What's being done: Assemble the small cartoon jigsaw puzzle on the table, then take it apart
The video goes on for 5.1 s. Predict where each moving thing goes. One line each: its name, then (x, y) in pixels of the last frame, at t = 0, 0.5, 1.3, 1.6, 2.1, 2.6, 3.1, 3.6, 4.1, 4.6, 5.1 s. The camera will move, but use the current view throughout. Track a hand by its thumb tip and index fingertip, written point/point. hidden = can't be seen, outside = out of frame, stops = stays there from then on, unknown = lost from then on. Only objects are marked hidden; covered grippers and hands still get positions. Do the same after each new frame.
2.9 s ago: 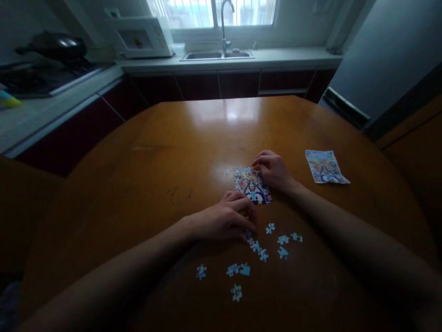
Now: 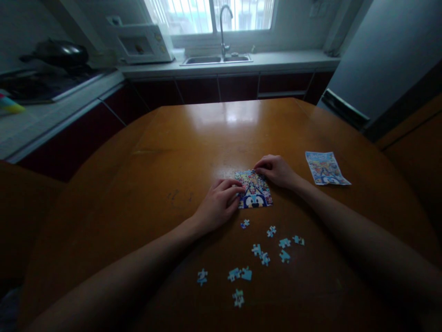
right hand: (256, 170)/(254, 172) (257, 170)/(255, 172) (260, 170)/(252, 175) (263, 168)/(255, 173) (265, 167)/(257, 172) (264, 168)/(258, 176) (262, 168)/(255, 175) stops

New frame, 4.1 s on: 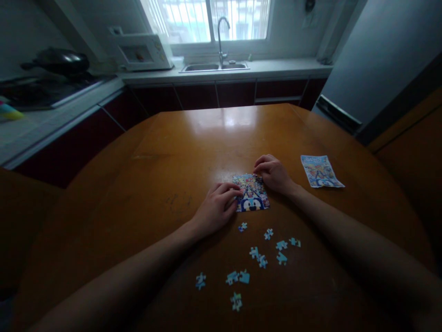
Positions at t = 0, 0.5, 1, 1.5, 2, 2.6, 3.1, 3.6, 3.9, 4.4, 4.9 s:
blue-green jigsaw piece: (236, 302) (236, 302) (236, 302) (236, 302) (236, 302) (236, 302) (236, 302) (236, 302) (236, 308) (254, 214) (263, 163)
left hand: (237, 200)/(245, 197) (237, 200)/(245, 197) (237, 200)/(245, 197) (236, 200)/(244, 196) (236, 199)/(244, 194) (237, 199)/(243, 196) (230, 193)/(238, 195) stops
right hand: (259, 170)/(253, 177) (259, 173)/(253, 180) (257, 172)/(250, 178) (258, 173)/(253, 179) (260, 170)/(254, 176) (260, 171)/(254, 176) (253, 182)/(244, 186) (241, 302)/(244, 301) (237, 303)/(239, 300) (243, 306)/(242, 312) (263, 163)/(263, 162)

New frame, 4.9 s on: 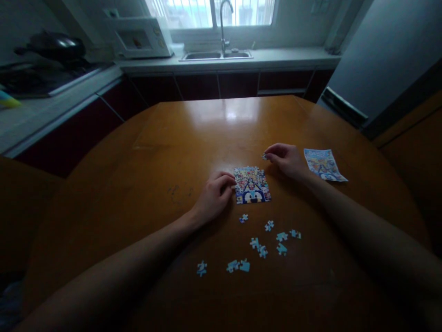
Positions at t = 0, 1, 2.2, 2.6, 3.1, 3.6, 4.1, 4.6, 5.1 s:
blue-green jigsaw piece: (265, 156) (259, 167) (261, 169) (260, 169) (259, 168) (260, 169) (260, 169) hidden hidden
right hand: (265, 156)/(265, 155) (260, 166)/(258, 167) (265, 165)/(261, 170) (268, 165)/(261, 170) (266, 165)/(258, 170) (267, 166)/(260, 171) (267, 166)/(259, 172) (263, 166)/(255, 169) (246, 221)/(243, 221)

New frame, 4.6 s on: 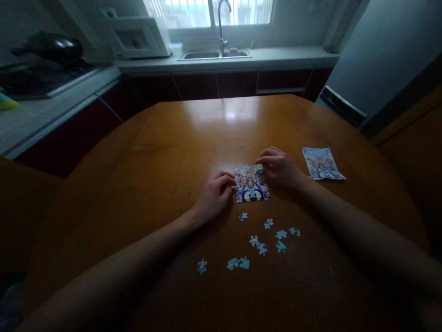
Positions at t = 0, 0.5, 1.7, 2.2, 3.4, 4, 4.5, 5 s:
blue and purple jigsaw piece: (243, 217) (242, 218) hidden (257, 164) (235, 168) stops
left hand: (232, 186)/(237, 188) (231, 186)/(236, 188) (233, 185)/(237, 187) (239, 190)/(243, 177) stops
right hand: (263, 165)/(255, 168) (246, 220)/(243, 220) (253, 217)/(250, 223) (258, 164)/(259, 164) (237, 165)/(235, 166) (242, 162)/(235, 167) (243, 161)/(237, 166) (256, 150)/(249, 153)

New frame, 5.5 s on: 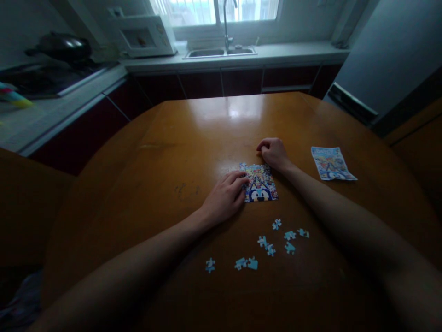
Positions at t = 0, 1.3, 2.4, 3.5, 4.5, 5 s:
light blue jigsaw piece: (210, 265) (210, 265) (210, 265) hidden (238, 172) (241, 162)
left hand: (244, 190)/(251, 183) (244, 191)/(253, 183) (238, 182)/(246, 182) (227, 176)/(233, 175) (239, 177)/(238, 170) (237, 175)/(238, 168)
right hand: (263, 149)/(256, 151) (261, 149)/(256, 151) (262, 146)/(255, 146) (218, 283)/(211, 272) (238, 172)/(240, 170) (243, 161)/(242, 159)

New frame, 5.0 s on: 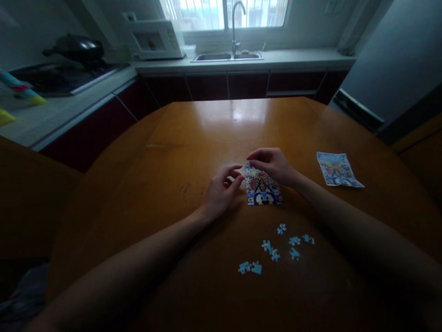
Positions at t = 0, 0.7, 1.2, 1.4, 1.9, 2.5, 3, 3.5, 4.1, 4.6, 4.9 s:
left hand: (243, 177)/(244, 170) (252, 195)/(258, 184) stops
right hand: (249, 164)/(248, 162) (255, 163)/(251, 164) (254, 164)/(251, 165) (254, 165)/(251, 165) (257, 159)/(253, 160) (261, 164)/(253, 170) (261, 163)/(253, 169) (260, 164)/(252, 169) (260, 163)/(253, 168) stops

